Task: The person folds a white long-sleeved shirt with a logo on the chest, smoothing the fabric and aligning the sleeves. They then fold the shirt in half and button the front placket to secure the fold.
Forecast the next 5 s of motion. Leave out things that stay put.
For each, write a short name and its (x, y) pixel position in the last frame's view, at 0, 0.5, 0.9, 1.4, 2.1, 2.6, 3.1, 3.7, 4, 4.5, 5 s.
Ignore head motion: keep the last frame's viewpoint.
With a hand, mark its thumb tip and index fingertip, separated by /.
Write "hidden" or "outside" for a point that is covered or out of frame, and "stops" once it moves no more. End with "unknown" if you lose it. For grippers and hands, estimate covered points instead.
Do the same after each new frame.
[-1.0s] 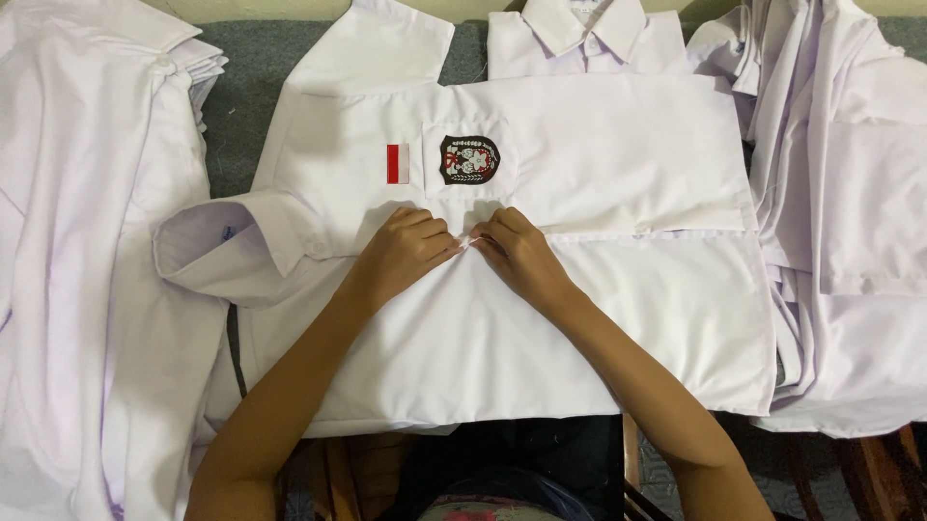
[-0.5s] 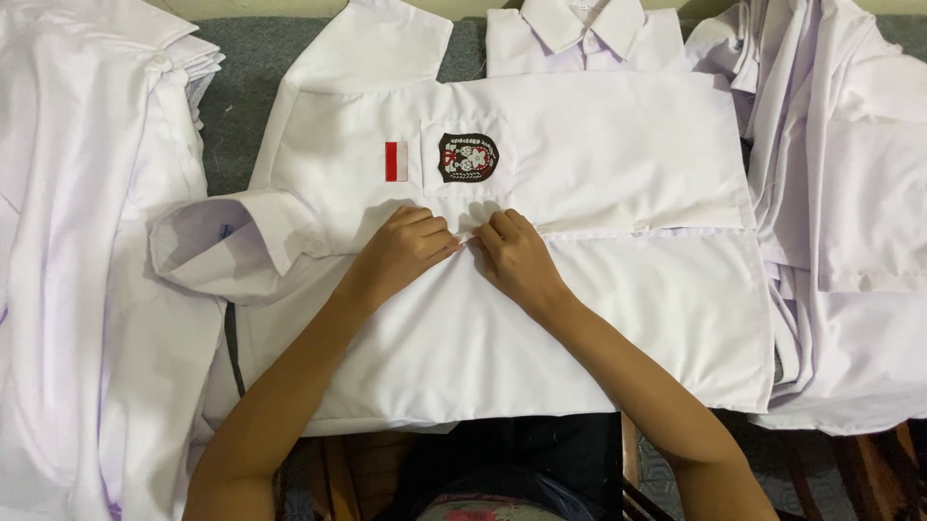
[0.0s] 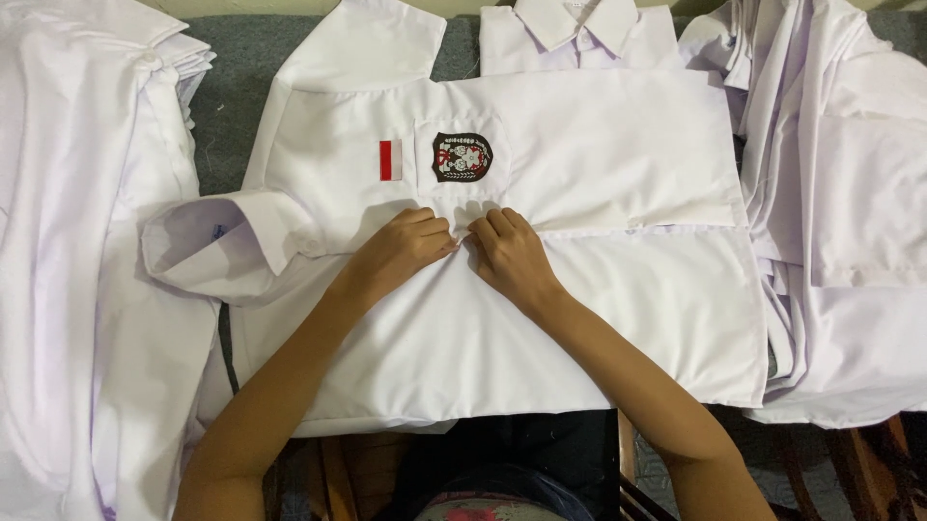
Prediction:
left hand: (453, 243)/(444, 249) (453, 245)/(441, 249) (453, 235)/(448, 233) (454, 240)/(451, 236) (453, 237)/(450, 238) (452, 243)/(450, 243) (451, 245)/(448, 242) (432, 220)/(439, 203) (432, 228)/(444, 201) (454, 248)/(450, 245) (455, 246)/(453, 244)
right hand: (476, 235)/(477, 236) (473, 237)/(473, 233) (476, 238)/(476, 235) (476, 240)/(480, 240) (473, 232)/(471, 238) (473, 232)/(475, 239) (477, 236)/(471, 237) (509, 247)/(490, 238) (526, 255)/(506, 245) (475, 241)/(471, 239) (483, 241)/(474, 238)

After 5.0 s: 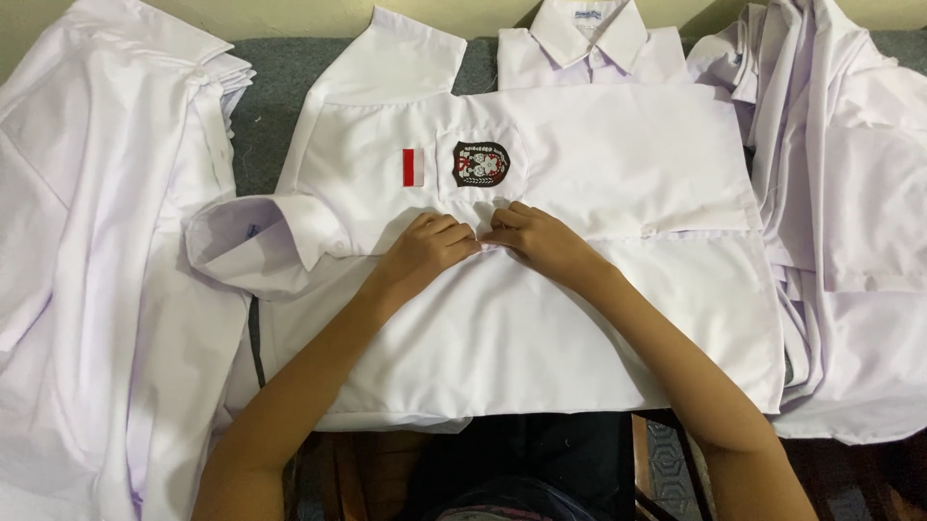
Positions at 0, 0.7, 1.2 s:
left hand: (474, 248)/(472, 247) (452, 239)/(446, 238) (452, 240)/(445, 238)

